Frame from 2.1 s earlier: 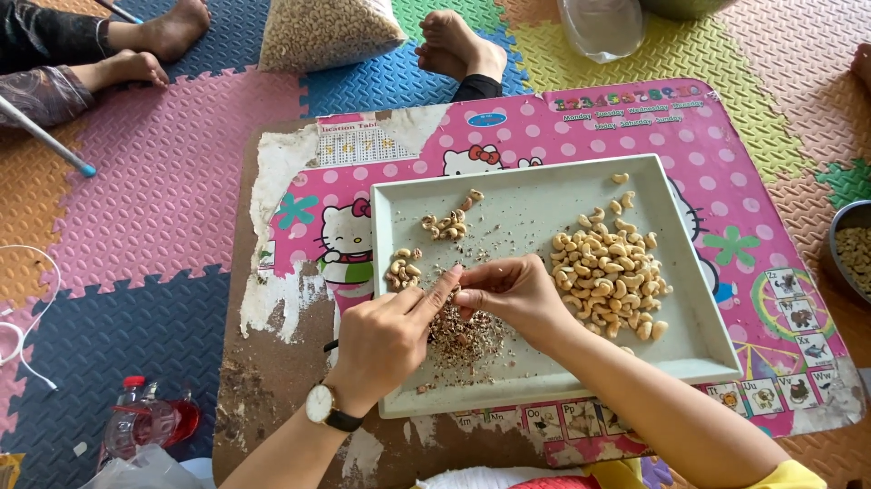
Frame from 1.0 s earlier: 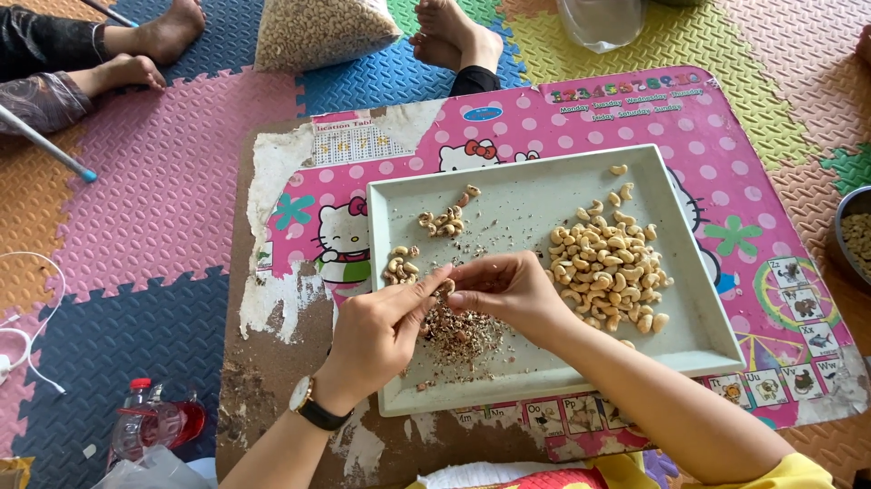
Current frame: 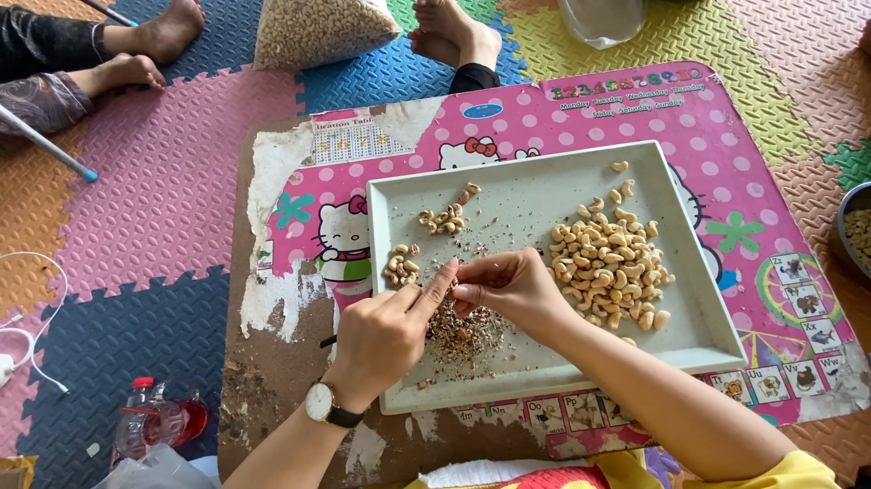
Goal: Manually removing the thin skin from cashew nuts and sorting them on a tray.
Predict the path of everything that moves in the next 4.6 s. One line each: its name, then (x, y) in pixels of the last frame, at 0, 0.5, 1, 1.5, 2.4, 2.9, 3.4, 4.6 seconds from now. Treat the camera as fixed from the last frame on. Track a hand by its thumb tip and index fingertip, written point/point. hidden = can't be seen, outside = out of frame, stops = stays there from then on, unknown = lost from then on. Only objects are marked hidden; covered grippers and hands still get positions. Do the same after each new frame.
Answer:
small black-handled peeling knife: (328, 341) (430, 292) (327, 348) (330, 346) (327, 343) (326, 341) (323, 334) hidden
left hand: (427, 295)/(454, 263) (428, 295)/(454, 255) (436, 301)/(462, 266) (432, 301)/(453, 276) (433, 297)/(443, 287) (432, 297)/(446, 285) (428, 296)/(455, 270) (433, 298)/(461, 272)

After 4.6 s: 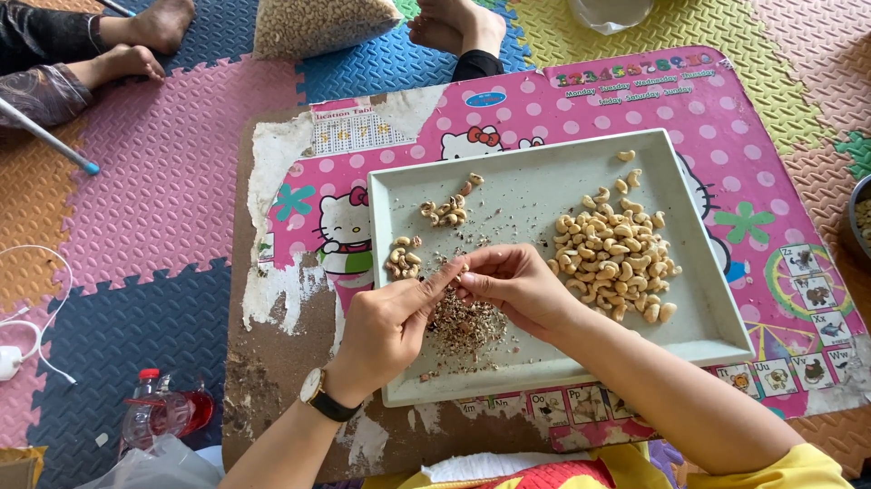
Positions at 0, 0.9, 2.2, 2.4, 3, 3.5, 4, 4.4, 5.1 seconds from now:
small black-handled peeling knife: hidden hidden (319, 328) (324, 332) (318, 330) (437, 292) (438, 290) (430, 288) (414, 285)
left hand: (437, 291)/(465, 265) (432, 289)/(461, 265) (429, 297)/(457, 277) (431, 296)/(460, 274) (419, 293)/(449, 270) (433, 296)/(463, 264) (439, 295)/(462, 258) (435, 297)/(462, 264) (422, 286)/(443, 263)
right hand: (466, 278)/(459, 268) (463, 276)/(458, 265) (461, 295)/(453, 290) (463, 298)/(454, 293) (462, 296)/(454, 299) (468, 278)/(455, 263) (463, 293)/(461, 266) (461, 297)/(465, 271) (453, 301)/(454, 262)

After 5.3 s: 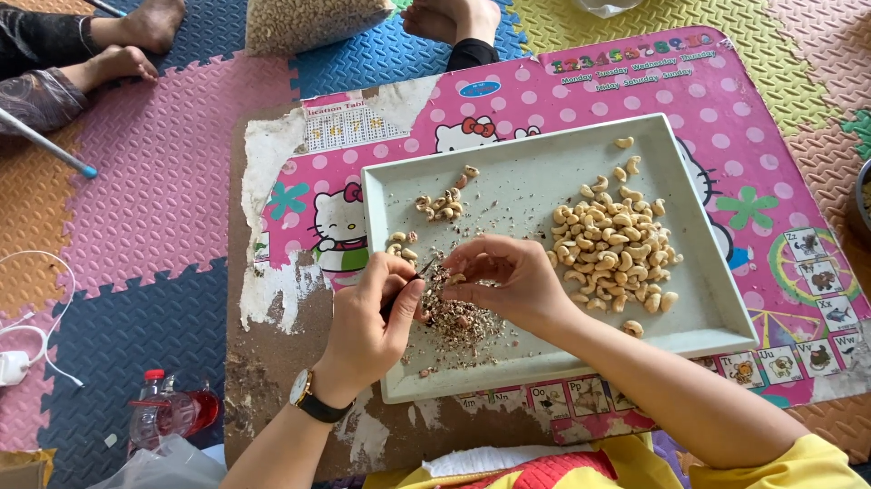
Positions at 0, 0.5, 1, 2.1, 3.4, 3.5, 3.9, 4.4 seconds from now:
small black-handled peeling knife: (408, 283) (428, 288) hidden (423, 295) (364, 270) (357, 280) (341, 304) (321, 334)
cashew nut: hidden hidden hidden hidden (403, 249) (415, 243) (448, 268) (454, 268)
left hand: (420, 282)/(421, 278) (431, 293)/(452, 261) (429, 293)/(457, 267) (438, 299)/(433, 294) (391, 264)/(400, 250) (378, 263)/(405, 245) (418, 294)/(439, 258) (424, 298)/(444, 255)
right hand: (445, 297)/(450, 266) (454, 288)/(455, 251) (451, 286)/(455, 250) (450, 299)/(455, 269) (414, 246)/(409, 243) (417, 252)/(408, 244) (454, 283)/(452, 258) (465, 279)/(457, 257)

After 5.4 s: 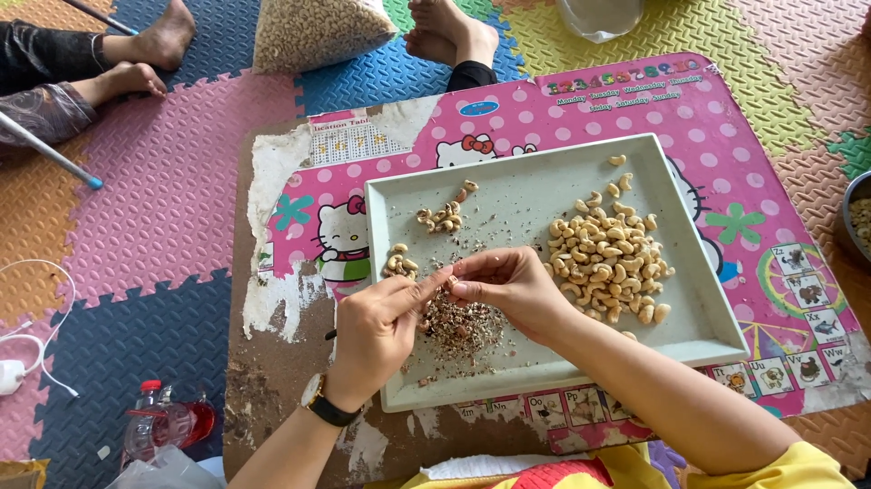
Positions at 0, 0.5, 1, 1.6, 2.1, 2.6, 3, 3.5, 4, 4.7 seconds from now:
small black-handled peeling knife: (331, 334) (328, 335) (327, 334) (326, 333) (326, 334) (326, 332) (327, 333) (388, 309) (332, 343) (330, 340)

